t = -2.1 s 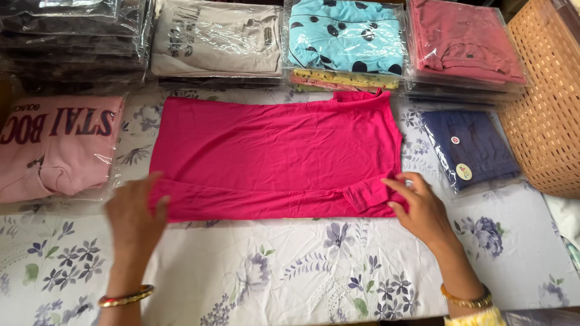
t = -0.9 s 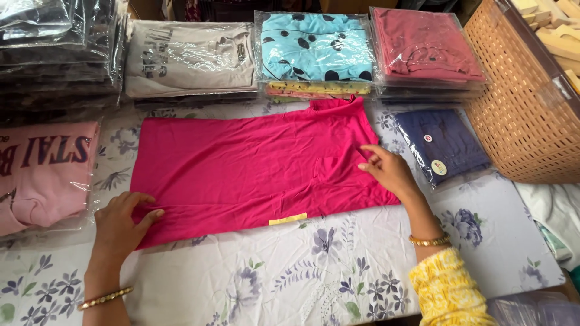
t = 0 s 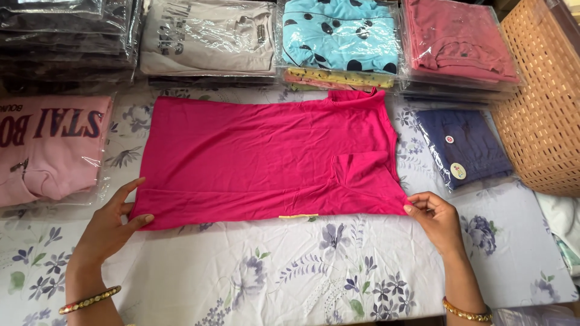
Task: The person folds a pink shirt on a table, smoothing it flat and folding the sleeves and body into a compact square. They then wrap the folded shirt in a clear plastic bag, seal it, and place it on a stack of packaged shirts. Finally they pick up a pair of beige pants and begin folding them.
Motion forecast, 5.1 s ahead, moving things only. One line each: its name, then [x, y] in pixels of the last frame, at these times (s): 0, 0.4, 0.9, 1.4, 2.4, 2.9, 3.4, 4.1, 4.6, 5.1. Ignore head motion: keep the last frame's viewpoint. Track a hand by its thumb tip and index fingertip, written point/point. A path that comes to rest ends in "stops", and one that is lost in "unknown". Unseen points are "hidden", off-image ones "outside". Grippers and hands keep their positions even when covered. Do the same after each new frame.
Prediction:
bright pink T-shirt: [272, 160] [271, 159] [277, 158] [279, 160] [270, 169] [268, 173] [267, 174] [278, 168] [269, 168] [259, 171]
left hand: [154, 219]/[141, 180] [184, 195]/[184, 171] [180, 211]/[177, 182] [199, 210]/[205, 181] [139, 238]/[150, 223] [203, 231]/[204, 196] [323, 182]/[336, 169] [359, 187]/[374, 183] [334, 155]/[341, 154] [333, 106]/[319, 93]
right hand: [406, 209]/[407, 202] [388, 204]/[393, 185] [374, 203]/[379, 170] [330, 241]/[323, 198] [424, 211]/[414, 208] [355, 224]/[348, 190] [368, 181]/[366, 174] [393, 165]/[394, 159] [362, 201]/[361, 192] [349, 201]/[360, 192]

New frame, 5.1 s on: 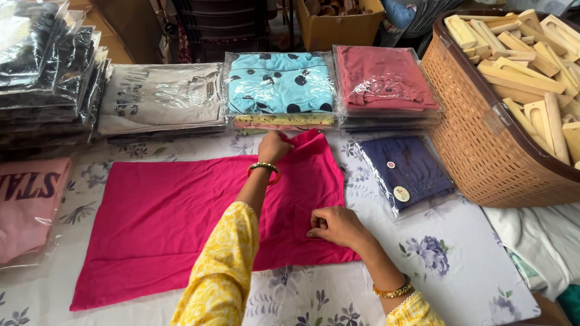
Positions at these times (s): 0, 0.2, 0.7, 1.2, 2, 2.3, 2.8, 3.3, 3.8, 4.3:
bright pink T-shirt: [220, 216] [220, 218] [233, 233] [226, 234] [225, 237] [219, 239] [233, 229] [229, 232] [221, 235] [221, 234]
left hand: [291, 144]/[276, 135] [293, 160]/[297, 157] [248, 216]/[253, 197] [102, 209]/[114, 204] [95, 240]/[110, 231] [105, 213]/[120, 203] [172, 204]/[168, 178] [282, 233]/[285, 217] [294, 211]/[300, 206] [298, 216]/[300, 210]
right hand: [309, 235]/[319, 225] [307, 230]/[315, 223] [318, 213]/[314, 207] [339, 201]/[328, 197] [334, 215]/[332, 207] [339, 217]/[325, 207] [322, 195]/[323, 170] [328, 191]/[326, 171] [307, 234]/[307, 200] [295, 231]/[300, 201]

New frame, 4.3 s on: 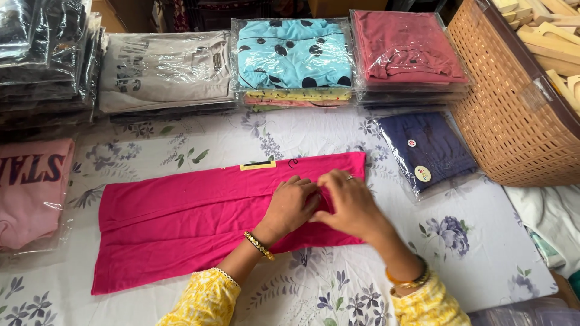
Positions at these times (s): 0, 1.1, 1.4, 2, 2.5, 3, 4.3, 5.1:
bright pink T-shirt: [237, 217] [246, 213] [241, 215] [244, 213] [242, 216] [274, 210] [276, 211] [276, 215]
left hand: [316, 198]/[317, 192] [302, 266]/[308, 220] [174, 233]/[159, 207] [130, 212]/[111, 213] [120, 252]/[115, 212] [213, 227]/[216, 195] [197, 210]/[183, 183] [175, 273]/[175, 262]
right hand: [313, 213]/[319, 183] [331, 200]/[333, 163] [309, 217]/[305, 181] [305, 215]/[303, 180] [305, 216]/[303, 181] [304, 218]/[303, 182] [307, 217]/[304, 182] [177, 185]/[165, 169]

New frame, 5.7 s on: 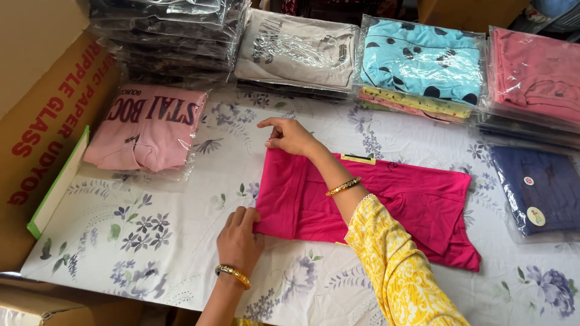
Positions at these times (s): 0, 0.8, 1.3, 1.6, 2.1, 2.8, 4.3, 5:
bright pink T-shirt: [364, 203] [366, 204] [365, 205] [361, 206] [362, 202] [361, 202] [377, 204] [413, 202]
left hand: [257, 231]/[259, 219] [251, 233]/[253, 217] [255, 236]/[262, 208] [288, 225]/[280, 207] [270, 183]/[267, 171] [267, 177]/[272, 169] [277, 226]/[271, 193] [471, 252]/[497, 221]
right hand: [270, 149]/[258, 129] [263, 151]/[248, 127] [262, 149]/[257, 130] [291, 180]/[293, 169] [286, 182]/[288, 176] [288, 189]/[287, 180] [286, 150]/[284, 154] [465, 171]/[453, 169]

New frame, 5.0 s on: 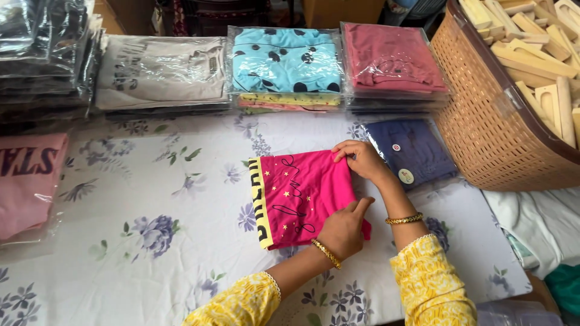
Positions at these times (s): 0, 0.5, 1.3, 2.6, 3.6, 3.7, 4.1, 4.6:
bright pink T-shirt: [308, 199] [313, 199] [317, 201] [277, 184] [278, 195] stops
left hand: [359, 234]/[372, 200] [346, 169]/[356, 163] [350, 168]/[359, 144] [231, 217]/[250, 194] [320, 245]/[328, 210] [320, 246]/[327, 210] [261, 162]/[265, 154] [244, 146]/[232, 131]
right hand: [348, 160]/[337, 160] [374, 180]/[371, 173] [356, 233]/[372, 200] [328, 219]/[318, 210] [321, 148]/[320, 144] [326, 149]/[320, 143] [334, 143]/[328, 132] [318, 147]/[325, 137]

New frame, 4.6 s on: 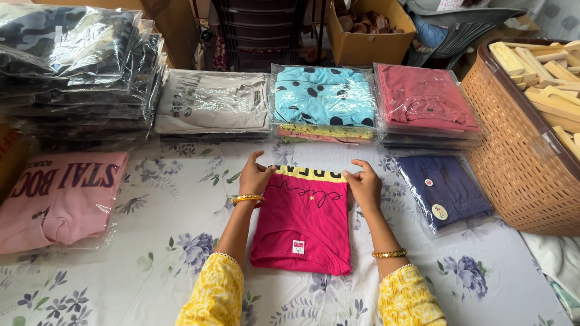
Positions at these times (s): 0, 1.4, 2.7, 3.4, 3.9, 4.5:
left hand: [274, 168]/[264, 154] [272, 166]/[264, 154] [244, 239]/[248, 220] [253, 233]/[255, 228] [278, 263]/[279, 220] [281, 231]/[284, 201]
right hand: [345, 173]/[352, 163] [270, 246]/[262, 211] [345, 252]/[342, 228] [346, 250]/[341, 246] [338, 269]/[336, 229] [330, 226]/[330, 199]

